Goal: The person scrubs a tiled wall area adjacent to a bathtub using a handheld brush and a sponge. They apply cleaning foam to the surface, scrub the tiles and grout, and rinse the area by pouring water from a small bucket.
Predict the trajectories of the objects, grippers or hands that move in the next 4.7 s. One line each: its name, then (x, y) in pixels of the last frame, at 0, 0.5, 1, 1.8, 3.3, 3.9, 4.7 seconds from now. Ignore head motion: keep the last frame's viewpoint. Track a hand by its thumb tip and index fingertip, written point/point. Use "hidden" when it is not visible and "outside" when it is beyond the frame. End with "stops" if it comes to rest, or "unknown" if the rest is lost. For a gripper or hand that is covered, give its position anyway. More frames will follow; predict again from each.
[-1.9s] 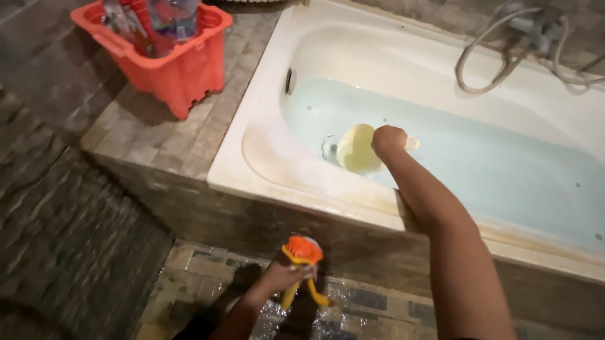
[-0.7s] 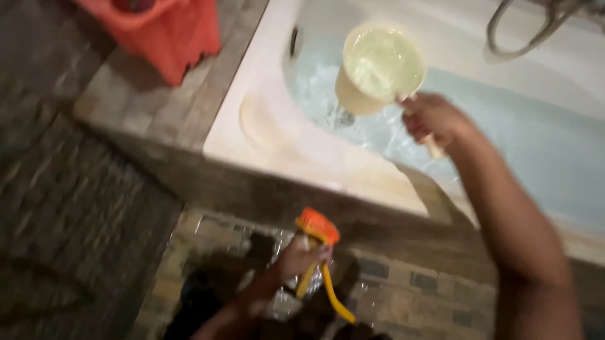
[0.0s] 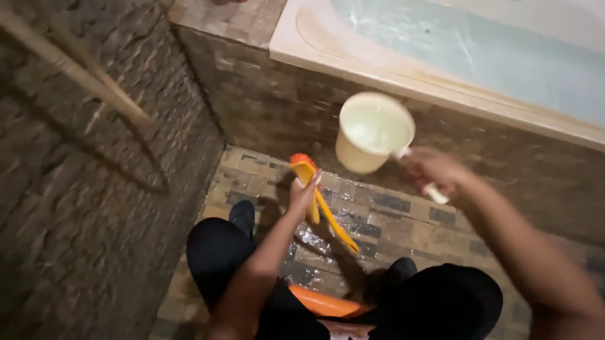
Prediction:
cream plastic water dipper: (374, 133) (349, 141) (347, 168) (332, 190) stops
yellow scrub brush with orange bristles: (317, 194) (306, 208) (292, 188) (288, 186) (279, 168) (281, 164) (274, 159)
yellow and green sponge: (312, 211) (304, 223) (290, 205) (282, 206) (281, 191) (278, 185) (281, 179)
left hand: (320, 173)/(317, 178) (308, 187)/(307, 190) (292, 169)/(289, 173) (296, 171)/(293, 169) (287, 157)/(283, 155) (282, 148)/(279, 148) (272, 145)/(271, 147)
right hand: (403, 160)/(395, 161) (366, 154)/(364, 163) (347, 199)/(348, 197) (326, 195)/(325, 194) (335, 149)/(330, 147) (333, 182)/(327, 182) (336, 183)/(329, 181)

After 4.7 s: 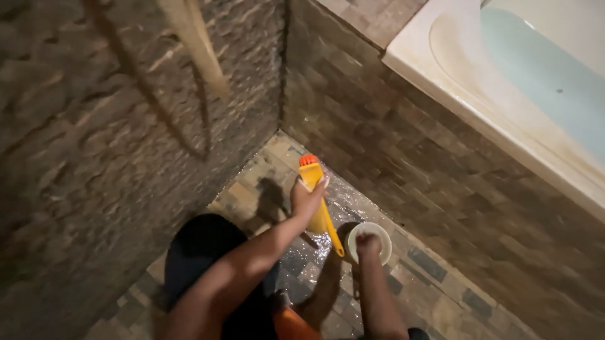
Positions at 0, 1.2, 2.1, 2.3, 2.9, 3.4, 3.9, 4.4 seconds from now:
yellow scrub brush with orange bristles: (319, 195) (317, 190) (321, 185) stops
yellow and green sponge: (317, 221) (320, 215) (324, 211) stops
left hand: (324, 179)/(320, 179) (321, 174)/(314, 174) (325, 168)/(319, 168) (323, 167)/(318, 168) (323, 162)/(318, 167) (319, 162)/(317, 166) stops
right hand: (366, 238)/(359, 233) (358, 233)/(356, 232) (365, 229)/(360, 226) (387, 172)/(390, 162) (389, 168)/(391, 147) (404, 134)/(417, 110) (379, 125)/(389, 101) (365, 168)/(361, 146)

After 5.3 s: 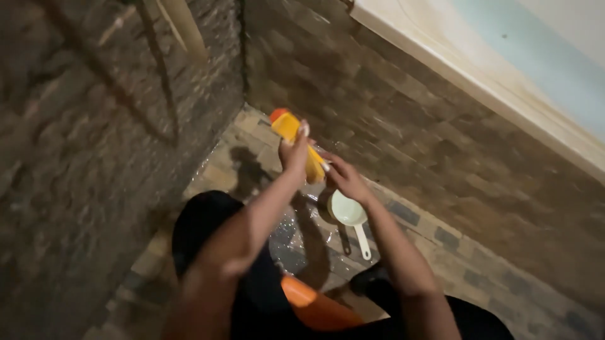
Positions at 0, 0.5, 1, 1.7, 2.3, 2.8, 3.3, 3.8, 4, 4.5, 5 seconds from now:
yellow scrub brush with orange bristles: (302, 143) (379, 173) (374, 172) (344, 144) (324, 123) (320, 127) (318, 139) (337, 156) (350, 162) (343, 150) (346, 150)
yellow and green sponge: (314, 170) (274, 178) (273, 186) (272, 185) (272, 181) (275, 179) (273, 180) (276, 181) (275, 180) (278, 177) (281, 177)
left hand: (309, 124)/(305, 129) (299, 157)/(301, 153) (276, 161)/(278, 160) (269, 164)/(275, 165) (271, 168)/(277, 165) (267, 167)/(275, 159) (266, 165)/(275, 158) (270, 166)/(273, 157) (270, 165)/(272, 156) (272, 165)/(275, 154) (278, 163)/(280, 153)
right hand: (330, 166)/(323, 161) (380, 186)/(385, 186) (374, 178)/(374, 183) (347, 152)/(350, 157) (335, 137)/(336, 143) (329, 138)/(331, 143) (320, 146)/(323, 151) (337, 163)/(342, 168) (351, 169)/(354, 173) (347, 160)/(351, 165) (347, 156)/(351, 164)

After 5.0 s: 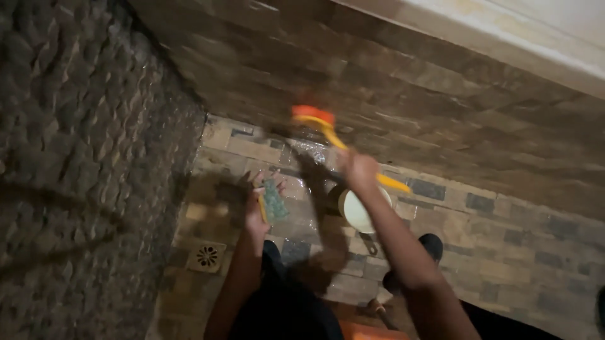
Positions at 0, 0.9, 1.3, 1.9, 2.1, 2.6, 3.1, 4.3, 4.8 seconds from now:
yellow scrub brush with orange bristles: (339, 144) (392, 172) (409, 175) (374, 162) (292, 141) (342, 152) (387, 180) (504, 254) (450, 218)
yellow and green sponge: (271, 202) (304, 165) (299, 138) (250, 179) (259, 197) (264, 189) (276, 186) (291, 146) (294, 125)
left hand: (263, 189)/(262, 171) (310, 134)/(308, 134) (297, 107)/(297, 106) (233, 157)/(238, 151) (248, 175)/(255, 171) (250, 175)/(260, 173) (267, 166)/(264, 164) (286, 118)/(267, 127) (311, 106)/(286, 114)
right hand: (341, 153)/(349, 158) (387, 176)/(397, 180) (405, 182)/(411, 184) (370, 168)/(378, 162) (296, 149)/(301, 151) (335, 166)/(348, 162) (384, 181)/(391, 185) (503, 265)/(482, 260) (458, 235)/(445, 230)

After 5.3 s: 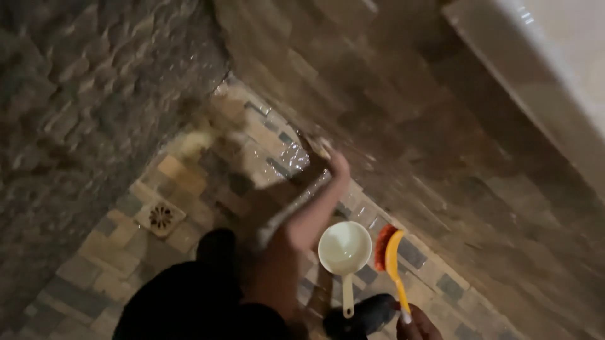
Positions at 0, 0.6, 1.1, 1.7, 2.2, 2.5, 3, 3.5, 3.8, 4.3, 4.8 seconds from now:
yellow scrub brush with orange bristles: (402, 297) (381, 306) (348, 330) (312, 244) (309, 178) (279, 145) (280, 148) (286, 152) (313, 165) (308, 144) (314, 169)
yellow and green sponge: (319, 147) (340, 136) (421, 43) outside stops
left hand: (328, 128)/(311, 118) (359, 147)/(352, 127) (462, 57)/outside (228, 145)/(219, 123) (203, 190)/(208, 181) (208, 194)/(214, 186) (207, 197)/(213, 187) (211, 194)/(216, 183) (219, 191)/(224, 181) (229, 194)/(236, 185) (242, 194)/(248, 186)
right hand: (405, 318)/(397, 308) (385, 323)/(379, 313) outside (314, 254)/(310, 262) (302, 191)/(310, 193) (281, 165)/(289, 165) (279, 165)/(290, 167) (288, 169)/(296, 170) (311, 185)/(319, 184) (305, 171)/(313, 173) (318, 177)/(330, 183)

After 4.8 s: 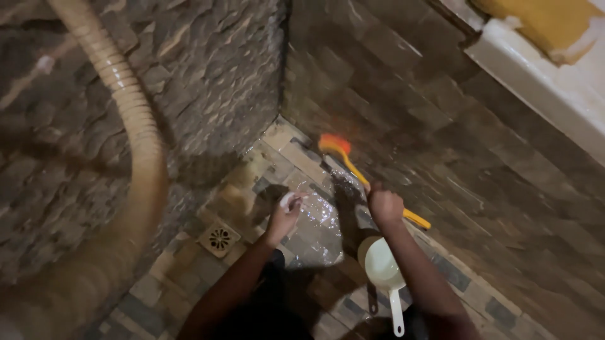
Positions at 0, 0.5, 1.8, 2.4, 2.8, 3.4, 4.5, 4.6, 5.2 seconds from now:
yellow scrub brush with orange bristles: (361, 178) (326, 174) (328, 178) (360, 206) (350, 174) (380, 210) (331, 149) (340, 156) (369, 212)
left hand: (300, 202)/(305, 195) (332, 171)/(324, 165) (329, 158)/(328, 159) (355, 171)/(350, 167) (345, 154)/(331, 154) (350, 154)/(353, 160) (330, 127)/(333, 133) (337, 134)/(339, 138) (370, 176)/(365, 174)
right hand: (366, 186)/(376, 190) (344, 220)/(342, 196) (528, 246)/(525, 240) (531, 245)/(520, 241) (502, 240)/(498, 233) (427, 223)/(426, 218) (461, 229)/(457, 220) (457, 227)/(454, 219) (448, 227)/(447, 218)

